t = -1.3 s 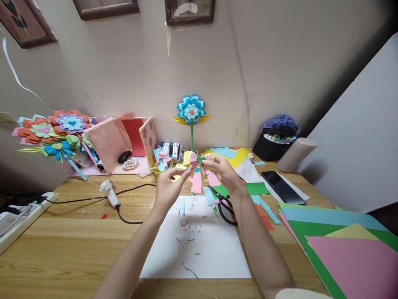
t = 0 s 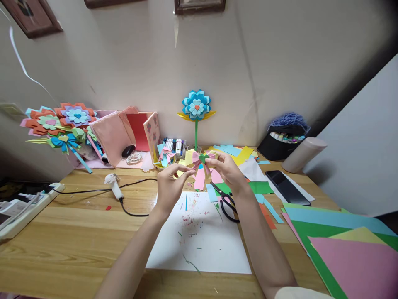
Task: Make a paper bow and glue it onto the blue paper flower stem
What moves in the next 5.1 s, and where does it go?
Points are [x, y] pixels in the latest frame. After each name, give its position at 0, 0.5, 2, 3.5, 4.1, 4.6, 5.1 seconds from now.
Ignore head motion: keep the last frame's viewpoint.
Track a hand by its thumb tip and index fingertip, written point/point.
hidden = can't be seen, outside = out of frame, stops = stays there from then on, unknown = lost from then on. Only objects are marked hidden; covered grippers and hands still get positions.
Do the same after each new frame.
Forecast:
pink and yellow paper bow: [201, 159] [203, 159] [196, 123] [196, 123] [199, 127] [208, 113] [200, 127]
blue paper flower with green stem: [197, 110] [197, 110] [197, 110] [197, 110] [196, 109] [189, 76] [202, 103]
left hand: [193, 170]/[192, 173] [147, 158]/[152, 161] [192, 121]/[191, 122] [193, 123]/[191, 122] [200, 131]/[199, 131] [204, 118]/[201, 121] [205, 145]/[206, 152]
right hand: [206, 160]/[210, 164] [208, 159]/[212, 163] [199, 123]/[198, 123] [198, 123]/[200, 123] [203, 126]/[203, 124] [214, 111]/[212, 112] [206, 130]/[206, 126]

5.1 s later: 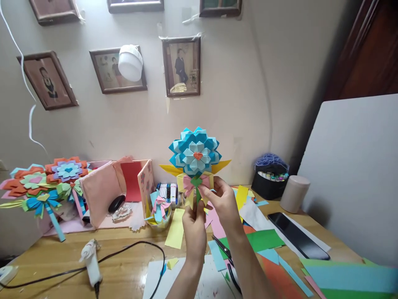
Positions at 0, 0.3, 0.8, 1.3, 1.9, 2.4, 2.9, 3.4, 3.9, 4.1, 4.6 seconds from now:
pink and yellow paper bow: [196, 183] [194, 182] [198, 179] [199, 178] [201, 179] [199, 180] [198, 180] [199, 180] [201, 180] [205, 185] [206, 199]
blue paper flower with green stem: [195, 160] [195, 161] [198, 160] [196, 159] [200, 160] [199, 159] [195, 160] [197, 158] [199, 154] [203, 154] [217, 147]
left hand: [203, 200]/[205, 206] [201, 197]/[201, 205] [205, 199]/[205, 199] [205, 199]/[203, 201] [205, 200]/[195, 198] [206, 201]/[195, 198] [206, 200]/[195, 198] [207, 202]/[196, 197] [207, 202]/[193, 195] [210, 205]/[196, 196] [216, 211]/[201, 201]
right hand: [201, 187]/[201, 180] [201, 184]/[200, 179] [204, 181]/[202, 176] [205, 182]/[204, 178] [206, 181]/[206, 177] [203, 180]/[204, 176] [203, 178]/[204, 177] [205, 178]/[205, 175] [205, 180]/[203, 177] [208, 183]/[208, 183] [215, 191]/[217, 194]

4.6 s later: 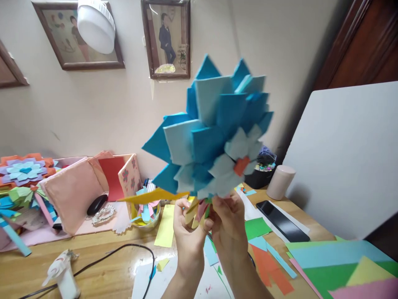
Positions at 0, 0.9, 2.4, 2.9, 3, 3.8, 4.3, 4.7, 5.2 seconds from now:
pink and yellow paper bow: [200, 208] [188, 180] hidden [191, 238] stops
blue paper flower with green stem: [211, 140] [187, 157] outside outside outside outside outside outside outside
white hot glue gun: [63, 274] [63, 274] [63, 274] [60, 288] [59, 287] outside outside outside outside
left hand: [210, 216]/[192, 202] [196, 202]/[187, 201] outside outside outside outside outside outside outside
right hand: [210, 193]/[212, 196] [194, 176]/[193, 173] unknown

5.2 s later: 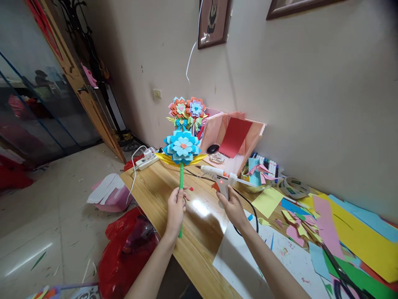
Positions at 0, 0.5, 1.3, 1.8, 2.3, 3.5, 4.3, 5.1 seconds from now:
pink and yellow paper bow: [299, 224] [299, 224] [312, 219] [337, 246] [303, 210] [304, 204] [310, 210] [309, 228]
blue paper flower with green stem: [182, 153] [179, 150] [285, 153] [278, 156] [295, 163] [307, 172] [308, 172] [315, 181]
white hot glue gun: [221, 177] [200, 171] [207, 171] stops
left hand: [184, 188]/[187, 188] [188, 195]/[190, 193] [280, 201]/[280, 202] [282, 209]/[280, 210] [284, 217]/[287, 220] [290, 225]/[292, 227] [292, 229]/[295, 233] [293, 238]/[301, 245]
right hand: [217, 190]/[216, 190] [196, 180]/[198, 176] [312, 219]/[316, 218] [365, 257]/[368, 251] [310, 214]/[316, 211] [317, 209]/[318, 201] [323, 214]/[325, 209] [316, 232]/[330, 237]

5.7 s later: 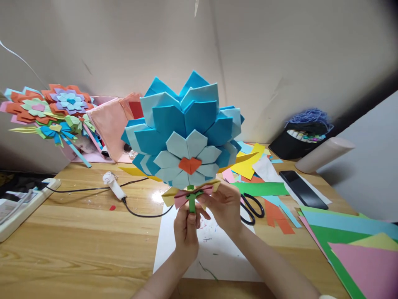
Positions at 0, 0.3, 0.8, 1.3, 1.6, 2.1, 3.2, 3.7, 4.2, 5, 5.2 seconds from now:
pink and yellow paper bow: [191, 195] [190, 194] [192, 187] [191, 179] [190, 179] [193, 181] [195, 183] [189, 181] [188, 184] [187, 188] [185, 188]
blue paper flower with green stem: [185, 143] [181, 144] [190, 144] [188, 143] [189, 144] [193, 144] [193, 147] [186, 152] [195, 156] [181, 165] [180, 167]
left hand: [191, 211]/[200, 215] [191, 211]/[199, 220] [193, 208]/[199, 214] [192, 202]/[196, 206] [192, 202]/[197, 202] [193, 205]/[198, 204] [194, 206]/[199, 205] [195, 202]/[200, 205] [201, 202]/[204, 201] [181, 190]/[176, 184] [179, 190]/[170, 185]
right hand: [196, 195]/[196, 192] [196, 191]/[196, 192] [197, 191]/[195, 193] [194, 184]/[199, 177] [194, 185]/[196, 178] [196, 187]/[199, 180] [193, 183]/[198, 189] [190, 180]/[197, 183] unknown

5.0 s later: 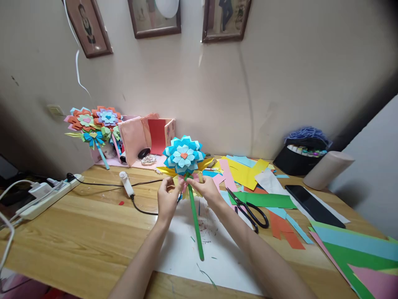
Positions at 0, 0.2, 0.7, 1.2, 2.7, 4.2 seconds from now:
pink and yellow paper bow: [188, 182] [187, 182] [186, 182] [186, 183] [194, 174] [196, 175]
blue paper flower with green stem: [185, 162] [184, 164] [183, 163] [184, 164] [193, 154] [195, 153]
left hand: [183, 181]/[179, 179] [181, 182]/[174, 180] [181, 183]/[179, 181] [181, 183]/[180, 180] [205, 198]/[201, 214] [206, 199]/[200, 220]
right hand: [188, 180]/[196, 187] [185, 181]/[197, 188] [184, 183]/[195, 189] [186, 182]/[196, 188] [196, 172]/[200, 180] [197, 174]/[203, 180]

